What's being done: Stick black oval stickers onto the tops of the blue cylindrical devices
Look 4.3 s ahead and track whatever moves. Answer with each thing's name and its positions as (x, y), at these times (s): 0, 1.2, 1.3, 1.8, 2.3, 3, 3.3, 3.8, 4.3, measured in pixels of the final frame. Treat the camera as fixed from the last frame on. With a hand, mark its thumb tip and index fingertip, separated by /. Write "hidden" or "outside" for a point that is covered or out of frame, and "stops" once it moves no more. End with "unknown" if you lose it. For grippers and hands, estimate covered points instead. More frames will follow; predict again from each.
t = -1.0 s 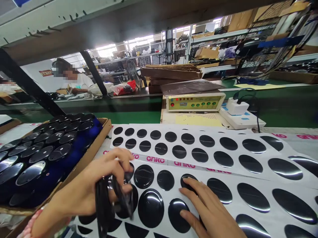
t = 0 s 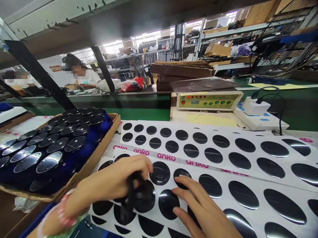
bunch of black plastic discs: (135, 196) (143, 200) (143, 201) (123, 189) (140, 172) (124, 195) (120, 199) (117, 169) (123, 167)
left hand: (136, 177)/(152, 178) (131, 187)/(157, 177) (131, 187)/(153, 183) (117, 175)/(136, 171) (139, 161)/(153, 167) (113, 184)/(138, 175) (106, 187)/(125, 188) (115, 162)/(136, 156) (118, 158)/(132, 160)
right hand: (180, 207)/(174, 193) (169, 206)/(162, 193) (169, 206)/(162, 193) (164, 204)/(158, 191) (160, 203)/(155, 187) (158, 202)/(155, 186) (159, 204)/(156, 188) stops

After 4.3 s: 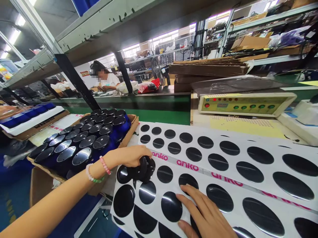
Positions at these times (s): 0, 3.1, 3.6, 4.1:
white sheet of black oval stickers: (221, 219) (244, 227) (250, 233) (210, 154)
left hand: (137, 160)/(151, 164) (168, 193)/(175, 166) (166, 167)/(166, 169) unknown

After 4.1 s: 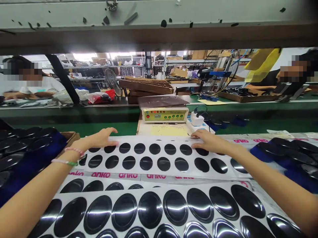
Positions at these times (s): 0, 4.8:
right hand: (193, 145)/(192, 139) (259, 165)/(242, 147)

